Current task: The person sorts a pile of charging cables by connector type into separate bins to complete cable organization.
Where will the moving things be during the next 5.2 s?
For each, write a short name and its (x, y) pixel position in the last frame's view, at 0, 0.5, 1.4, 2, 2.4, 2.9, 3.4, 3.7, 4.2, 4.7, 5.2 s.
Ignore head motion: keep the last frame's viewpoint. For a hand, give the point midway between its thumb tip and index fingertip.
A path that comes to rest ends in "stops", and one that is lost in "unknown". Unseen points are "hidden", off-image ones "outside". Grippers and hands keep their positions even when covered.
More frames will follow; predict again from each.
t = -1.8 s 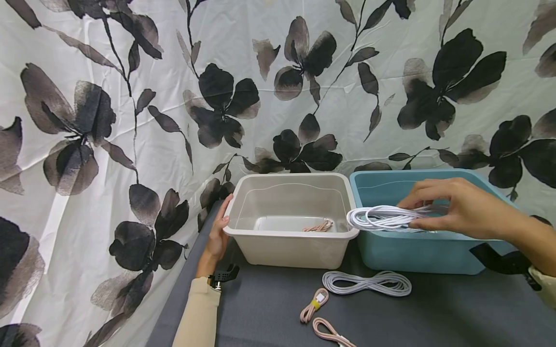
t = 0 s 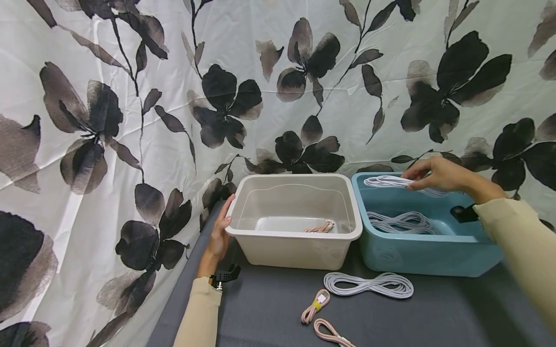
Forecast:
coiled pink cable: (334, 335) (334, 335) (334, 335) (334, 335) (334, 335) (334, 335) (334, 332) (334, 329) (338, 324) (342, 306) (341, 293)
right hand: (411, 184) (411, 187) (406, 181) (378, 244) (356, 285) (342, 322) (340, 335) (342, 334) (345, 326) (349, 309) (348, 298)

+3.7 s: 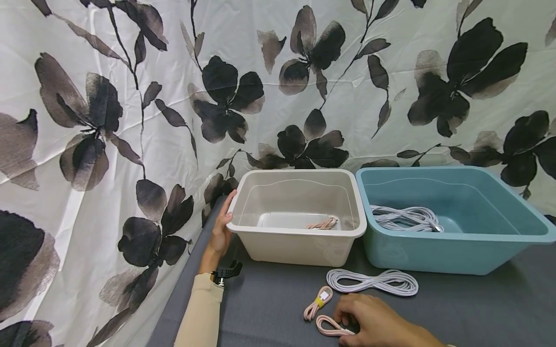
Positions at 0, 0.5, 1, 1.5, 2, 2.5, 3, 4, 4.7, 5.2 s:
coiled pink cable: (336, 329) (340, 323) (345, 305) (343, 293) (342, 280) (341, 251) (334, 215) (316, 178) (312, 177) (311, 176)
right hand: (344, 333) (348, 326) (352, 309) (351, 297) (348, 283) (348, 255) (341, 219) (324, 181) (321, 178) (320, 178)

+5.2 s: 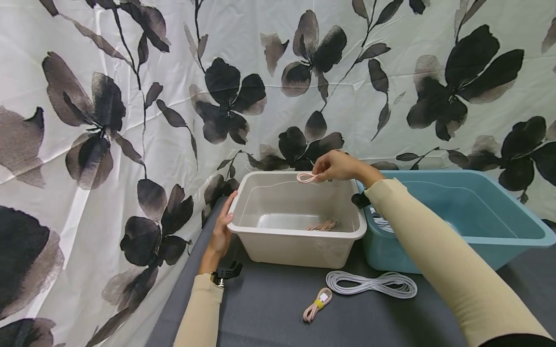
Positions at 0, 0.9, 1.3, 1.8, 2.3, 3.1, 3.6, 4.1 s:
coiled pink cable: (314, 177) (314, 216) stops
right hand: (322, 179) (324, 172) (326, 179) (337, 241) (331, 287) (322, 306) (322, 307) (321, 301)

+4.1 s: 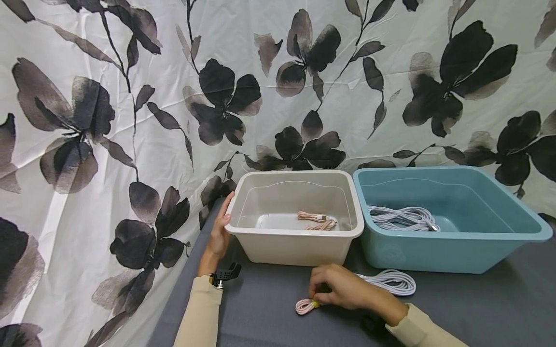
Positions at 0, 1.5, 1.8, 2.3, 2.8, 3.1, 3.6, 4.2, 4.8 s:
pink cable with yellow tie: (314, 304) (319, 294) (322, 284) (325, 270) (330, 232) (327, 202) (319, 184) (317, 177) (318, 194)
right hand: (319, 302) (325, 299) (327, 288) (330, 275) (336, 237) (334, 208) (325, 187) (325, 179) (327, 177)

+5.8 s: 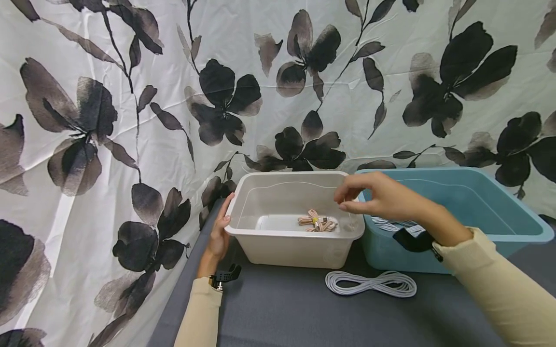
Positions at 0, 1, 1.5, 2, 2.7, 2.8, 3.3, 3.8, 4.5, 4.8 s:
coiled white cable: (371, 283) (371, 283) (370, 282) (369, 282) (370, 287) (371, 286) (376, 280) (382, 280) (399, 251) (409, 227)
right hand: (345, 206) (373, 279) (373, 283) (374, 285) (377, 291) (377, 290) (382, 284) (388, 284) (406, 255) (417, 232)

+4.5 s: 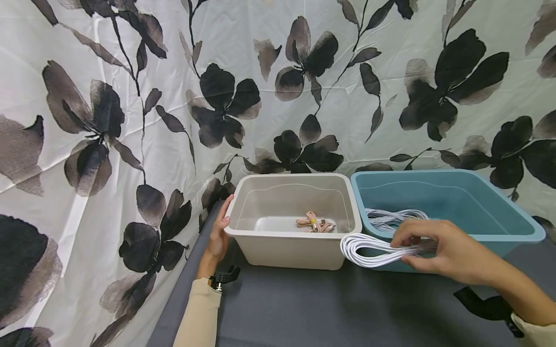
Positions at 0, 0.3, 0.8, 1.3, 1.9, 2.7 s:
coiled white cable: (395, 251) (404, 228) (414, 201) (412, 188) (407, 186) (404, 191)
right hand: (403, 255) (413, 233) (424, 202) (422, 187) (415, 185) (410, 187)

